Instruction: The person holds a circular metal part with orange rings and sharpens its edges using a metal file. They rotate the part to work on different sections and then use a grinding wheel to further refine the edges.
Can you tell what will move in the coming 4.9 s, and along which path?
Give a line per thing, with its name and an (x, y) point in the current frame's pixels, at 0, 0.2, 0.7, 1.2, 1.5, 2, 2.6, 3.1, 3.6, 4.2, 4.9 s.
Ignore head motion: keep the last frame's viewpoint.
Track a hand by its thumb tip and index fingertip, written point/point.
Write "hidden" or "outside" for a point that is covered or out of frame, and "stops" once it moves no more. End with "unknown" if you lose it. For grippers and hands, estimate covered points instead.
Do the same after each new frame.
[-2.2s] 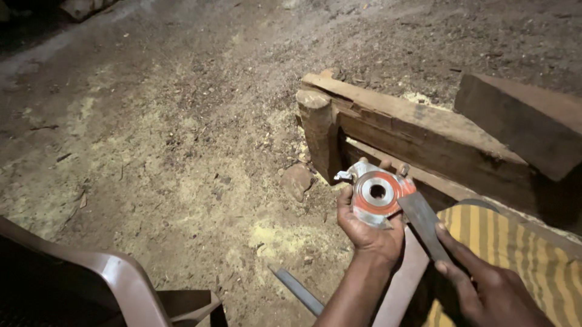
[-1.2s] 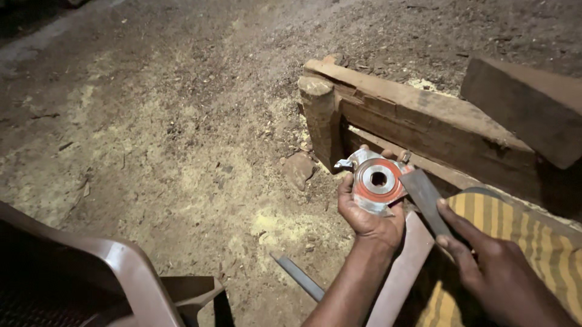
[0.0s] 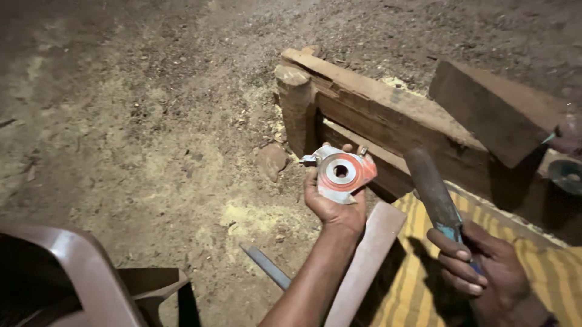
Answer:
flat metal file with blue-banded wooden handle: (445, 223) (459, 230) (452, 231) (451, 232) (452, 232) (463, 242) (472, 219) (465, 221) (457, 232) (469, 215) (487, 215)
left hand: (312, 170)/(329, 147) (316, 169)/(334, 147) (317, 168)/(338, 146) (318, 167)/(343, 147) stops
right hand: (470, 220)/(434, 218) (487, 213)/(436, 212) (478, 207)/(432, 217) (475, 207)/(430, 218) (476, 205)/(428, 214) (491, 222)/(445, 219) (513, 195)/(459, 179) (502, 205)/(444, 187) (486, 220)/(434, 196) (519, 153)/(452, 165) (566, 139)/(481, 164)

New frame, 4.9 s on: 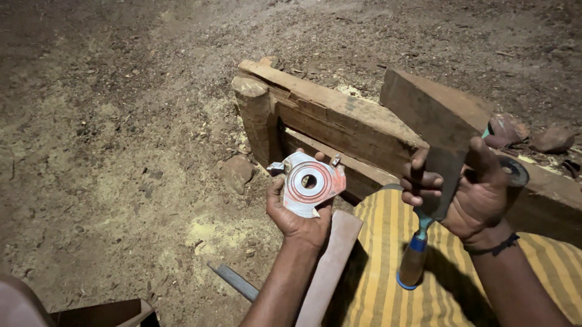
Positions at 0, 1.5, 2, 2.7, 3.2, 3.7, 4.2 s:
flat metal file with blue-banded wooden handle: (429, 212) (410, 219) (410, 219) (409, 221) (410, 222) (405, 229) (408, 241)
right hand: (485, 138)/(420, 164) (412, 170)/(407, 161) (409, 154)/(400, 163) (410, 170)/(411, 152) (412, 172)/(414, 154) (404, 185)/(406, 174) (403, 200)/(414, 189)

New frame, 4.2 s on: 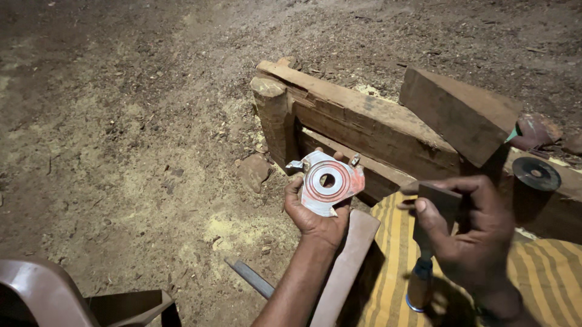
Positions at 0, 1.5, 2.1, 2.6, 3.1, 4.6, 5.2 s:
circular metal cutter with orange rings: (327, 182) (329, 182) (337, 181) (357, 133) (367, 122) (391, 181) (391, 184)
flat metal file with blue-banded wooden handle: (427, 245) (398, 201) (450, 211) (445, 199) (441, 192) (412, 230) (412, 243)
left hand: (297, 177)/(319, 151) (298, 176)/(324, 152) (303, 172)/(338, 148) (336, 125)/(346, 115) (397, 146)/(398, 130) (340, 162)/(389, 147) (359, 163)/(387, 150)
right hand: (422, 203)/(435, 192) (388, 200)/(384, 173) (454, 142)/(430, 162) unknown

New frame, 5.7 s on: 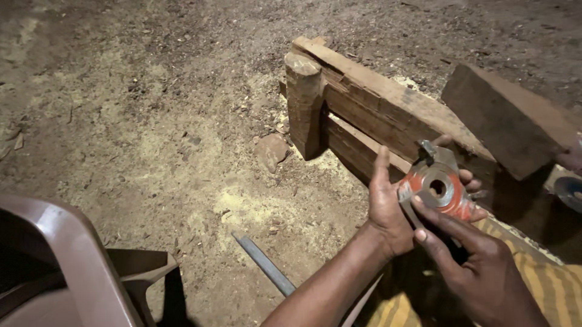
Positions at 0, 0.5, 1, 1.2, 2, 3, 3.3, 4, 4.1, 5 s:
flat metal file with blue-banded wooden handle: (443, 236) (441, 243) (439, 246) (447, 233) (445, 238) (443, 238) (445, 227) (442, 242) (450, 225) (444, 245)
left hand: (377, 158)/(442, 151) (373, 158)/(446, 154) (372, 162)/(441, 154) (372, 163)/(443, 155) (366, 160)/(444, 146) (367, 160)/(449, 148) (367, 161)/(445, 153) (368, 164)/(444, 154) (367, 164)/(445, 154) (372, 162)/(447, 154)
right hand: (420, 243)/(419, 209) (421, 240)/(420, 208) (418, 239)/(416, 206) (420, 238)/(420, 206) (418, 232)/(418, 203) (419, 234)/(417, 203) (421, 225)/(420, 196) (421, 229)/(422, 205) (422, 230)/(422, 202) (424, 237)/(424, 213)

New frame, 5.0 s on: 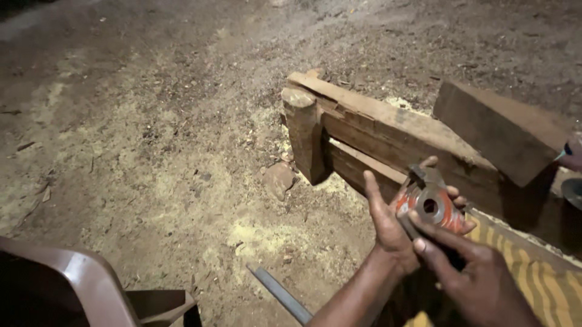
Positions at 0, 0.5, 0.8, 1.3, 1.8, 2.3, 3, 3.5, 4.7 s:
circular metal cutter with orange rings: (430, 205) (428, 204) (429, 196) (426, 198) (427, 200) (423, 202) (425, 189) (406, 187) (397, 188)
flat metal file with blue-banded wooden handle: (445, 251) (444, 248) (449, 235) (445, 234) (446, 244) (442, 251) (447, 223) (491, 257) (474, 242)
left hand: (362, 177)/(433, 160) (360, 176)/(431, 160) (360, 174)/(431, 158) (356, 174)/(428, 155) (359, 174)/(428, 158) (357, 176)/(427, 157) (354, 174)/(424, 157) (335, 178)/(398, 149) (329, 178)/(385, 145)
right hand: (424, 244)/(421, 220) (421, 237)/(417, 213) (420, 233)/(415, 206) (417, 229)/(414, 202) (420, 232)/(417, 207) (417, 238)/(414, 212) (420, 231)/(415, 205) (465, 221)/(456, 201) (491, 179)/(461, 184)

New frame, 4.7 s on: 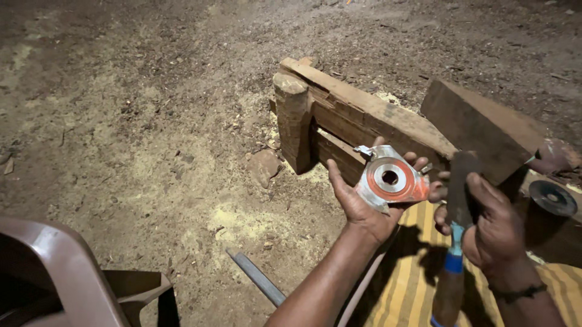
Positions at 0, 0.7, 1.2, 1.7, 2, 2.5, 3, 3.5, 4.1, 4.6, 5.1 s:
circular metal cutter with orange rings: (390, 178) (385, 173) (386, 178) (388, 183) (384, 175) (398, 180) (414, 174) (413, 172) (404, 166) (414, 169) (438, 157)
flat metal file with blue-banded wooden handle: (457, 233) (459, 228) (497, 173) (505, 115) (504, 114) (501, 118) (512, 106) stops
left hand: (324, 163)/(382, 136) (322, 163)/(374, 135) (324, 162)/(378, 138) (329, 157)/(389, 147) (328, 153)/(383, 139) (336, 159)/(397, 135) (347, 158)/(415, 132) (344, 157)/(417, 129) (331, 153)/(402, 121) (349, 151)/(416, 143) (365, 144)/(411, 146)
right hand: (479, 176)/(450, 179) (442, 234)/(443, 234) (487, 175)/(489, 174) (500, 128)/(508, 115) (497, 126)/(504, 116) (496, 125)/(485, 131) (400, 231)/(398, 177) (407, 223)/(404, 173) (485, 183)/(492, 143) (450, 193)/(437, 166) (478, 159)/(463, 159)

